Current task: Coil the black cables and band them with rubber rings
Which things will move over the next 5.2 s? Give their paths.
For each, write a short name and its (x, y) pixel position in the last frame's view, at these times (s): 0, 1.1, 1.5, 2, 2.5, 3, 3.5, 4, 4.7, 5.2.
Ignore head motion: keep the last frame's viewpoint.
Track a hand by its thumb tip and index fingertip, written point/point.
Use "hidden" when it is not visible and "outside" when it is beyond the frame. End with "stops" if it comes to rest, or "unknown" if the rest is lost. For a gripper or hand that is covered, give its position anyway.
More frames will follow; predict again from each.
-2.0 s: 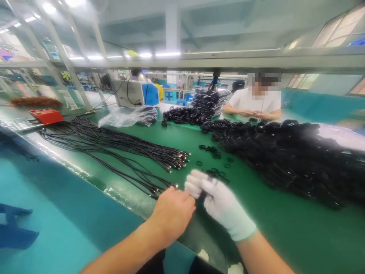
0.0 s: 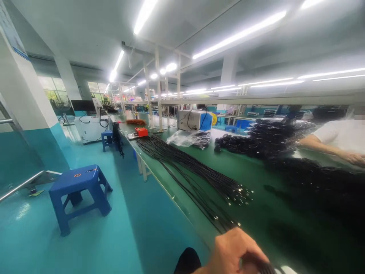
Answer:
black cable: (267, 268) outside (286, 259) (285, 259) (280, 255) (282, 258) (295, 255) (353, 257) (321, 246) (326, 253)
black rubber ring: hidden hidden hidden hidden hidden hidden hidden (284, 235) (292, 242) (293, 257)
left hand: (265, 263)/(272, 263) (267, 251)/(290, 265) (270, 239)/(280, 236) (268, 242)/(277, 240) (264, 238)/(269, 241) (264, 235)/(271, 234) (260, 233)/(262, 238) (278, 237)/(279, 241) (297, 241)/(289, 248) (275, 251)/(280, 257)

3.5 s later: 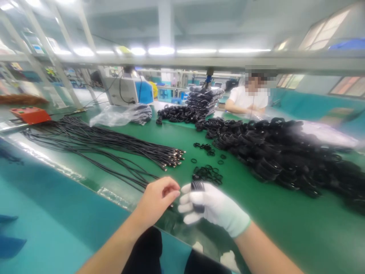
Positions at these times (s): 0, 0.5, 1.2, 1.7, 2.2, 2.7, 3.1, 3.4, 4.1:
black cable: (198, 196) (227, 176) (214, 178) (214, 184) (199, 189) (209, 189) (210, 185) (209, 187) (197, 180)
black rubber ring: hidden (199, 179) (200, 184) (197, 197) (200, 204) (200, 198) (204, 188) (204, 189) hidden
left hand: (178, 191)/(180, 193) (195, 184)/(196, 185) (203, 182)/(199, 189) (188, 199)/(190, 202) (201, 210)/(206, 185) (190, 195)/(191, 204) (200, 177)/(202, 170) (196, 184)/(211, 172) (199, 173)/(198, 172)
right hand: (189, 198)/(184, 191) (224, 168)/(218, 165) (205, 177)/(204, 173) (209, 201)/(201, 185) (194, 203)/(190, 180) (201, 204)/(197, 185) (206, 196)/(197, 175) (214, 197)/(196, 188) (195, 181)/(190, 172)

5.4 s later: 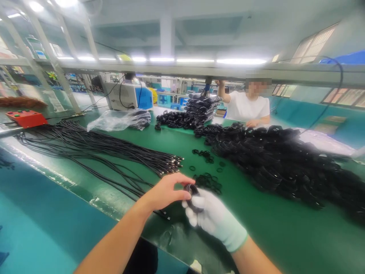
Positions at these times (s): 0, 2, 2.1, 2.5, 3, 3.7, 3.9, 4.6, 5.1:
black cable: hidden (148, 187) (168, 190) (196, 202) (193, 183) (200, 206) (208, 198) (204, 206) (197, 209)
left hand: (189, 196)/(196, 183) (146, 189)/(149, 190) (159, 188)/(163, 187) (192, 190)/(193, 197) (180, 186)/(183, 190) (196, 185)/(195, 188) (184, 195)/(188, 200) (180, 189)/(182, 195) (192, 208)/(185, 208)

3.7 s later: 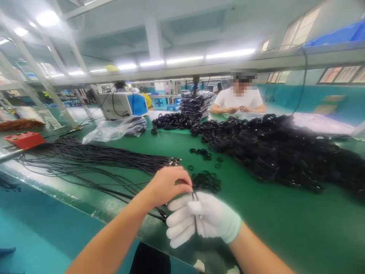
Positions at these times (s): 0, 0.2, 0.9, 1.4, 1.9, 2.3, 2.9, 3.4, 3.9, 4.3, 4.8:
black cable: (194, 205) (204, 197) (200, 205) (193, 209) (196, 201) (188, 213) (194, 199) (183, 214) (186, 224) (184, 217) (182, 227)
left hand: (190, 186)/(190, 188) (182, 196)/(186, 201) (177, 191)/(180, 197) (188, 209)/(182, 210) (171, 198)/(174, 204) (183, 217)/(178, 218) (169, 206)/(174, 209) (182, 210)/(174, 212) (179, 206)/(176, 211) (177, 211)/(181, 208) (179, 226)/(188, 216)
right hand: (194, 204)/(175, 206) (206, 175)/(199, 178) (203, 193)/(185, 188) (187, 201)/(176, 200) (196, 184)/(185, 178) (181, 207)/(175, 204) (194, 182)/(186, 175) (178, 203)/(172, 198) (181, 216)/(170, 224) (178, 224)/(169, 235) (172, 226)/(179, 230)

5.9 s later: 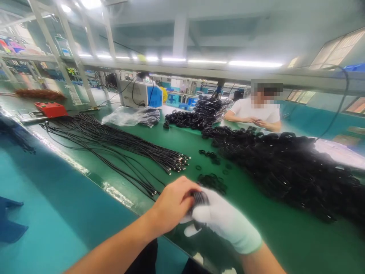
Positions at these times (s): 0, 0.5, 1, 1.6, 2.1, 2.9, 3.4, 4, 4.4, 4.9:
black cable: (200, 205) (197, 204) (196, 207) (229, 186) (215, 188) (214, 191) (199, 198) (215, 196) (212, 195) (200, 197)
black rubber ring: hidden hidden hidden (203, 182) (200, 194) (197, 203) (198, 212) (208, 197) (206, 197) hidden
left hand: (190, 196)/(202, 192) (190, 199)/(194, 192) (186, 198)/(192, 200) (197, 186)/(198, 188) (202, 189)/(200, 194) (190, 205)/(198, 200) (196, 214)/(197, 202) (207, 184)/(205, 183) (203, 191)/(217, 180) (193, 187)/(207, 187)
right hand: (193, 215)/(183, 198) (191, 202)/(183, 202) (188, 211)/(184, 213) (222, 180)/(217, 175) (204, 185)/(206, 180) (202, 200)/(200, 184) (193, 206)/(195, 182) (210, 208)/(201, 186) (210, 205)/(198, 197) (206, 187)/(191, 194)

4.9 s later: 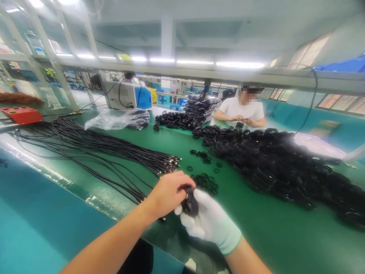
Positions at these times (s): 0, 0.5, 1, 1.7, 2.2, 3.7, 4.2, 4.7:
black cable: (189, 202) (191, 199) (184, 196) (187, 197) (182, 195) hidden hidden hidden
black cable: hidden hidden hidden hidden hidden hidden (130, 183) (150, 166)
left hand: (182, 191)/(196, 190) (185, 191)/(194, 185) (175, 192)/(186, 188) (180, 187)/(188, 186) (180, 199)/(188, 185) (167, 181)/(169, 179) (126, 186)/(123, 189) (147, 165)/(154, 165)
right hand: (195, 190)/(180, 199) (194, 184)/(178, 198) (183, 208)/(179, 189) (187, 202)/(180, 191) (187, 198)/(177, 194) unknown

